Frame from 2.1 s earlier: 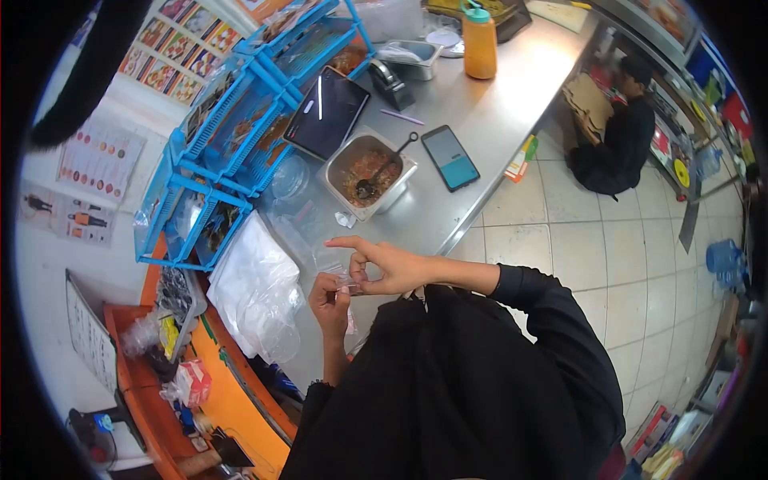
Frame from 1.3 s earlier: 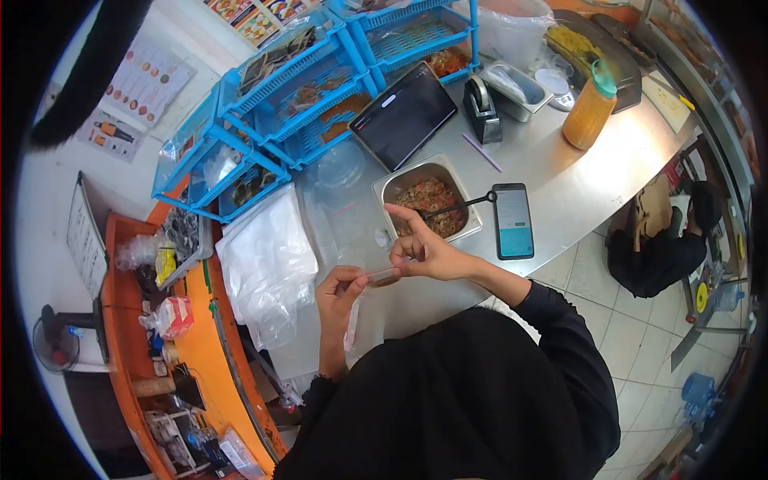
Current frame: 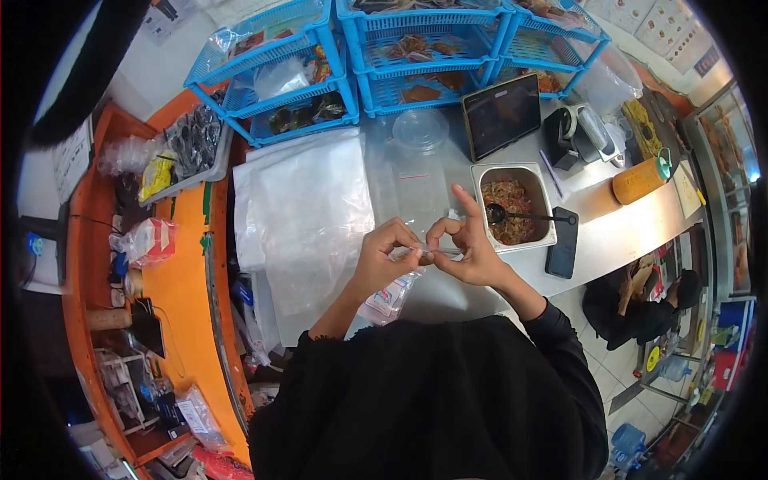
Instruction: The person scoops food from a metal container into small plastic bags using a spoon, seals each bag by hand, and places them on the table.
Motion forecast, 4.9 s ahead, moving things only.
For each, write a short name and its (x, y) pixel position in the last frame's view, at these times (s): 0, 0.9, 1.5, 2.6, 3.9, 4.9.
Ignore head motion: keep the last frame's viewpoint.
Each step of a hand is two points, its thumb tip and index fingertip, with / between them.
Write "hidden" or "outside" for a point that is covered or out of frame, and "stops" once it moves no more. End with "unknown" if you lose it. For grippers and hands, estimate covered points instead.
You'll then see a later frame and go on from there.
small clear zip bag with food: (428, 256) (410, 49) stops
small clear zip bag: hidden (403, 231) (411, 238) (389, 277) (406, 289) (545, 283)
left hand: (417, 252)/(413, 250) (426, 102)/(418, 72) (408, 246)/(406, 226) (403, 268)/(402, 257) (408, 273)/(410, 268) (534, 269)/(523, 276)
right hand: (430, 258)/(446, 187) (474, 252)/(492, 209) (415, 235)/(416, 224) (396, 272)/(407, 253) (421, 281)/(429, 286) (538, 286)/(539, 287)

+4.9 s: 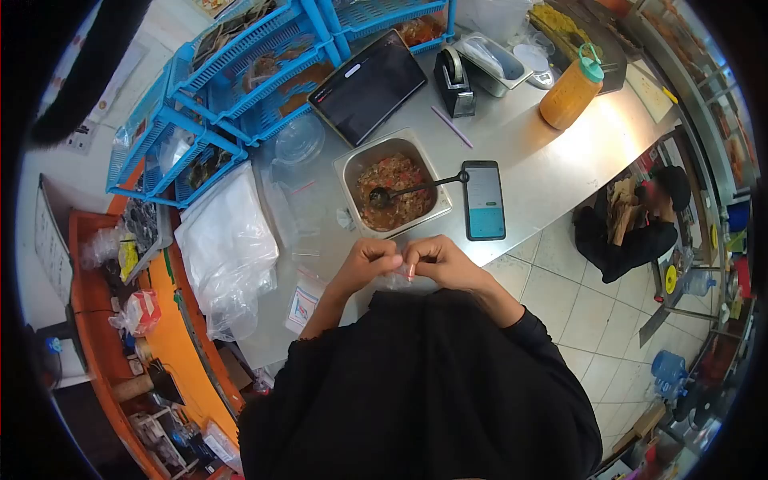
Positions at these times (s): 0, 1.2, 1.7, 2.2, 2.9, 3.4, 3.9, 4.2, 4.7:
black plastic spoon: (415, 188) (415, 188) (415, 188) (415, 188) (415, 188) (415, 188) (415, 188) (415, 188) (398, 190)
small clear zip bag: (400, 275) (429, 193) (423, 199) (431, 206) (441, 209) (398, 220) (378, 231) (363, 245) (319, 248)
left hand: (395, 258)/(384, 269) (409, 202)/(405, 189) (409, 210)/(414, 210) (428, 221)/(436, 221) (429, 222)/(433, 210) (406, 229)/(396, 194) (391, 237)/(386, 215) (393, 247)/(378, 223) (354, 253)/(333, 230)
right hand: (412, 274)/(409, 277) (436, 206)/(437, 199) (430, 210)/(434, 209) (446, 211)/(451, 209) (448, 203)/(459, 208) (407, 258)/(412, 228) (395, 294)/(392, 247) (382, 290)/(373, 247) (434, 185)/(429, 176)

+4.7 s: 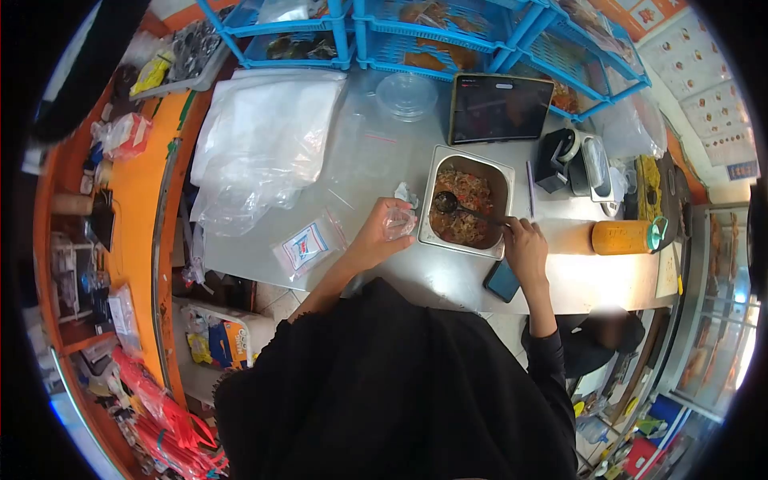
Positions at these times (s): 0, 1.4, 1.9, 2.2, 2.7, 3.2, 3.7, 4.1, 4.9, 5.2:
black plastic spoon: (473, 212) (480, 232) (469, 244) (467, 245) (477, 231) (490, 234) (509, 221) (501, 211) (496, 206) (499, 205)
small clear zip bag: (400, 222) (416, 242) (402, 224) (400, 225) (400, 226) (417, 211) (456, 202) (461, 213) stops
left hand: (414, 243)/(408, 208) (422, 264)/(429, 228) (402, 238)/(409, 210) (402, 241)/(410, 207) (403, 250)/(408, 208) (419, 232)/(422, 193) (456, 220)/(464, 177) (460, 229)/(479, 185) (470, 228)/(487, 164) (466, 229)/(475, 196)
right hand: (503, 232)/(504, 222) (514, 247)/(517, 244) (496, 262)/(498, 259) (486, 268)/(489, 265) (500, 254)/(501, 253) (514, 257)/(513, 259) (550, 245)/(549, 247) (539, 227)/(541, 227) (520, 217)/(528, 215) (529, 215)/(535, 214)

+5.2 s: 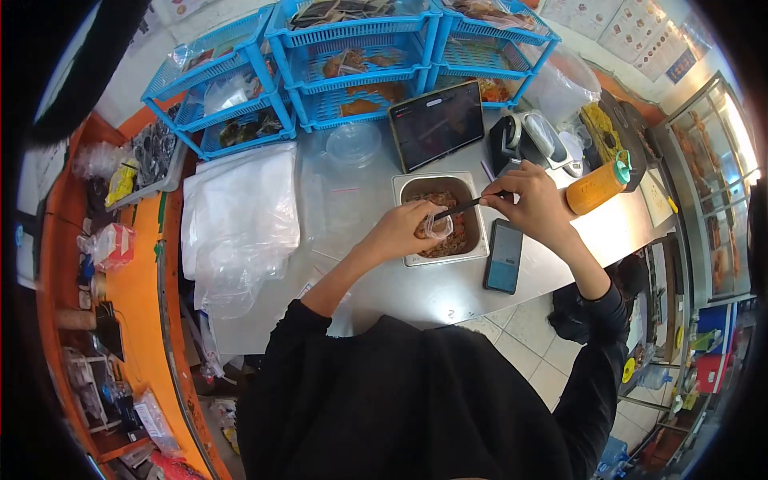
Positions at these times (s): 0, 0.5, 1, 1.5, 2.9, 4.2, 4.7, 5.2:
black plastic spoon: (463, 206) (466, 211) (474, 218) (471, 223) (484, 201) (464, 229) stops
small clear zip bag: (437, 226) (439, 222) (435, 226) (431, 224) (390, 232) (424, 283) (451, 303) (482, 322)
left hand: (441, 238)/(438, 206) (432, 233)/(437, 214) (413, 233)/(423, 214) (401, 216)/(434, 202) (390, 247)/(392, 226) (408, 275)/(418, 256) (449, 303)/(457, 276) (468, 306)/(493, 300)
right hand: (486, 200)/(492, 196) (494, 209)/(496, 200) (523, 218)/(514, 211) (515, 238)/(506, 226) (531, 212)/(535, 209) (436, 296)/(429, 283) (464, 318)/(477, 289) (491, 335)/(516, 322)

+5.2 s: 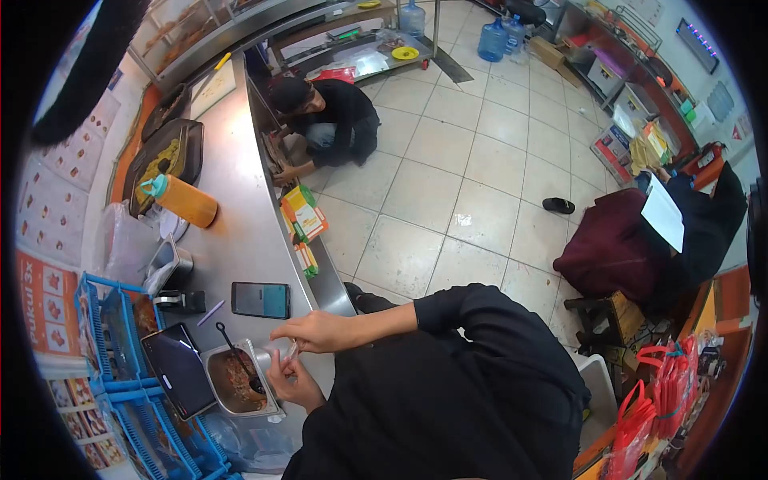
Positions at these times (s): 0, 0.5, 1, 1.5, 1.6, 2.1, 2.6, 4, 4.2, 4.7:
small clear zip bag: (289, 356) (285, 367) (301, 374) (309, 377) (309, 380) (284, 392) (298, 419) (174, 468) stops
small clear zip bag: hidden hidden hidden hidden hidden hidden hidden (294, 453) (291, 444) (296, 429)
left hand: (288, 361)/(266, 352) (293, 359)/(288, 348) (299, 365)/(298, 357) (308, 373)/(311, 367) (308, 378)/(308, 371) (257, 413)/(261, 406) (285, 427)/(285, 431) (295, 451)/(294, 452) (292, 445)/(292, 439) (312, 437)/(306, 430)
right hand: (299, 344)/(270, 334) (287, 358)/(249, 343) (287, 391)/(280, 373) (282, 388)/(284, 368) (284, 392)/(284, 371) (273, 383)/(246, 383) (287, 419)/(235, 413) (294, 432)/(278, 440) (301, 452)/(277, 452) (291, 432)/(279, 424)

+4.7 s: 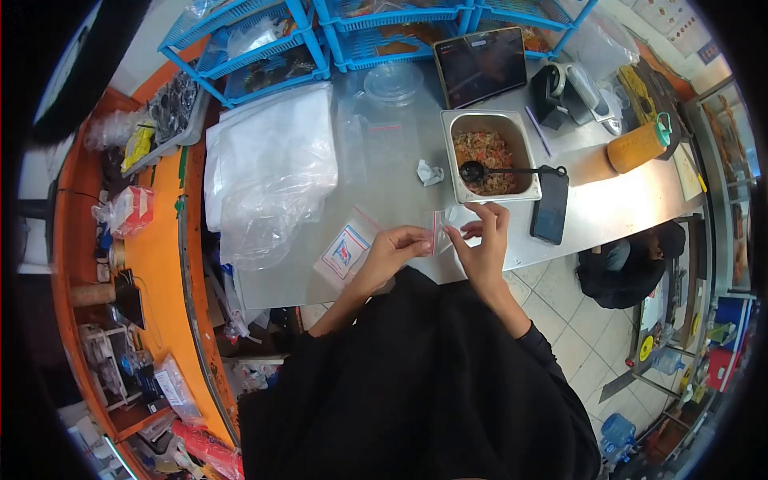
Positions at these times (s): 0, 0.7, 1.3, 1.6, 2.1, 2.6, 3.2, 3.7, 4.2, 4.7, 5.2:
small clear zip bag: (444, 232) (442, 244) (439, 228) (443, 242) (439, 254) (459, 211) (447, 220) (476, 219) (460, 236) (451, 228) (470, 237)
left hand: (428, 245)/(432, 236) (434, 239)/(436, 231) (432, 212)/(432, 226) (444, 231)/(426, 242) (415, 222)/(438, 211) (452, 216)/(451, 199) (446, 215)/(447, 205) (463, 225)/(481, 213) (454, 240)/(473, 208) (451, 234)/(456, 210) (470, 252)/(482, 222)
right hand: (446, 227)/(460, 215) (446, 246)/(455, 251) (452, 219)/(452, 216) (452, 247)/(447, 246) (469, 263)/(436, 203) (470, 217)/(474, 213) (459, 237)/(459, 223) (484, 221)/(489, 213) (440, 261)/(455, 229) (436, 268)/(444, 237) (526, 180)/(529, 173)

